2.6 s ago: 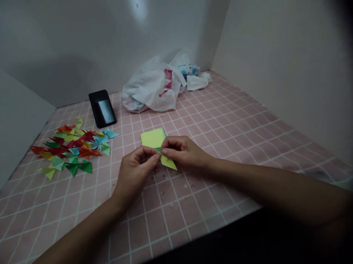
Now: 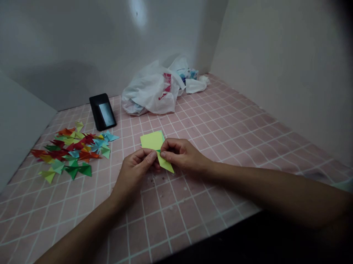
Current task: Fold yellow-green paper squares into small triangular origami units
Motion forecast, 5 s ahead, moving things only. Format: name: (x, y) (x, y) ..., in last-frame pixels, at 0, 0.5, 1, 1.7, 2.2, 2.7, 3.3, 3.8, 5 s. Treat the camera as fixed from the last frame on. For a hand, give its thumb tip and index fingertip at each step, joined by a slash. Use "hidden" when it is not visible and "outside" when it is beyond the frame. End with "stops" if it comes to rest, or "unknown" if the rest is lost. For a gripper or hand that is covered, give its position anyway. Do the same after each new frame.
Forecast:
folded yellow-green paper: (165, 164) (165, 165) (155, 156) (155, 156) (157, 155) (152, 146) (154, 147) (154, 148) (159, 154)
left hand: (159, 154)/(159, 161) (158, 154)/(159, 161) (149, 150)/(150, 155) (149, 148)/(148, 154) (156, 151)/(154, 157) (143, 143)/(143, 151) (145, 145)/(147, 152) (136, 142)/(143, 148) (157, 154)/(159, 163)
right hand: (160, 156)/(165, 158) (160, 158)/(165, 160) (153, 159)/(161, 161) (154, 161)/(165, 166) (157, 157)/(168, 164) (162, 144)/(167, 151) (163, 144)/(168, 150) (160, 148)/(165, 155) (160, 151)/(164, 159)

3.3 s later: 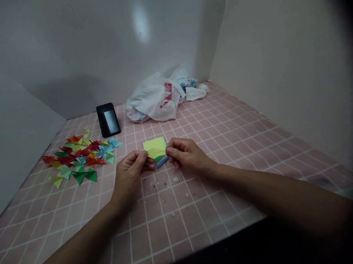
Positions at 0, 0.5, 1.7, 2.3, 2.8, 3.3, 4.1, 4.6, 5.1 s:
folded yellow-green paper: (156, 153) (156, 154) (161, 160) (159, 157) (161, 166) (161, 168) (163, 176) (158, 165) (155, 154)
left hand: (148, 151)/(150, 158) (140, 148)/(147, 154) (159, 160)/(161, 168) (161, 160)/(160, 166) (159, 158)/(157, 161) (160, 159)/(160, 163) (164, 162)/(163, 167) (155, 155)/(154, 157) (160, 159)/(158, 156)
right hand: (165, 150)/(170, 155) (162, 154)/(167, 161) (162, 156)/(166, 164) (160, 157)/(166, 162) (159, 162)/(165, 164) (161, 158)/(164, 163) (160, 161)/(167, 167) (159, 166)/(167, 169) (163, 160)/(166, 164)

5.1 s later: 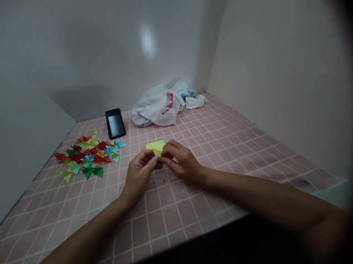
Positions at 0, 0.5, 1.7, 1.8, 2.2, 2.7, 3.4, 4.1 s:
folded yellow-green paper: (157, 152) (160, 156) (158, 159) (159, 160) (160, 156) (161, 157) (160, 155) (161, 153)
right hand: (163, 157)/(165, 160) (162, 157)/(161, 150) (162, 160)/(163, 160) (162, 159)/(164, 161) (164, 155)/(165, 159) stops

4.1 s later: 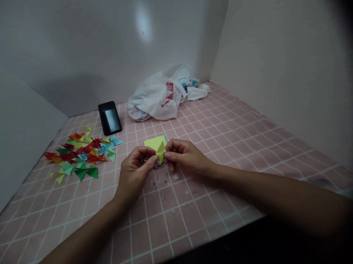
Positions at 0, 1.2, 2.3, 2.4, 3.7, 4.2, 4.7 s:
folded yellow-green paper: (161, 152) (162, 159) (162, 155) (162, 156) (160, 153) (153, 151) (150, 155)
left hand: (158, 157)/(155, 155) (156, 161)/(160, 161) (158, 157)/(159, 155) (158, 157)/(159, 155) (160, 158)/(158, 157) (158, 156)/(152, 156) (158, 159)/(154, 160)
right hand: (163, 155)/(167, 157) (162, 159)/(159, 155) (162, 156)/(165, 158) (162, 157)/(164, 157) (165, 155)/(166, 159) (159, 163)/(164, 163) (164, 161)/(166, 165)

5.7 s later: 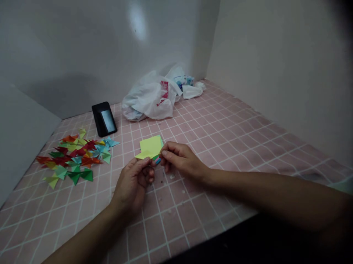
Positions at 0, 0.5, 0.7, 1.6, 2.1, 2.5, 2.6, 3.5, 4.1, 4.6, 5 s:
folded yellow-green paper: (145, 156) (150, 160) (150, 160) (156, 160) (158, 156) (158, 158) (158, 157) (154, 157) (156, 158) (153, 159) (151, 158)
right hand: (160, 153)/(163, 159) (155, 160)/(161, 167) (153, 161)/(160, 169) (155, 161)/(159, 159) (156, 162)/(158, 157) (158, 152)/(162, 158) (157, 156)/(162, 160) (156, 155)/(159, 158) (155, 158)/(162, 156) (158, 159)/(160, 163) (158, 160)/(156, 161)

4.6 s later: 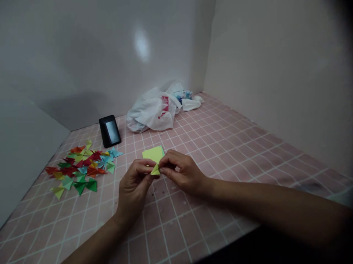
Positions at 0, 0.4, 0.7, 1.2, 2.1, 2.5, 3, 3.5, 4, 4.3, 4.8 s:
left hand: (155, 172)/(155, 174) (156, 171)/(155, 170) (156, 173)/(155, 173) (157, 173)/(155, 172) (156, 175)/(159, 181) (155, 176)/(158, 181) (155, 175)/(157, 182) (155, 176)/(157, 182) (155, 174)/(157, 179) stops
right hand: (160, 169)/(161, 173) (159, 171)/(158, 172) (157, 173)/(157, 170) (159, 172)/(157, 176) (160, 173)/(160, 177) (160, 172)/(159, 177) (159, 174)/(160, 175) (159, 175)/(160, 175) (160, 172)/(162, 173) (162, 165)/(164, 165) (154, 175)/(162, 167)

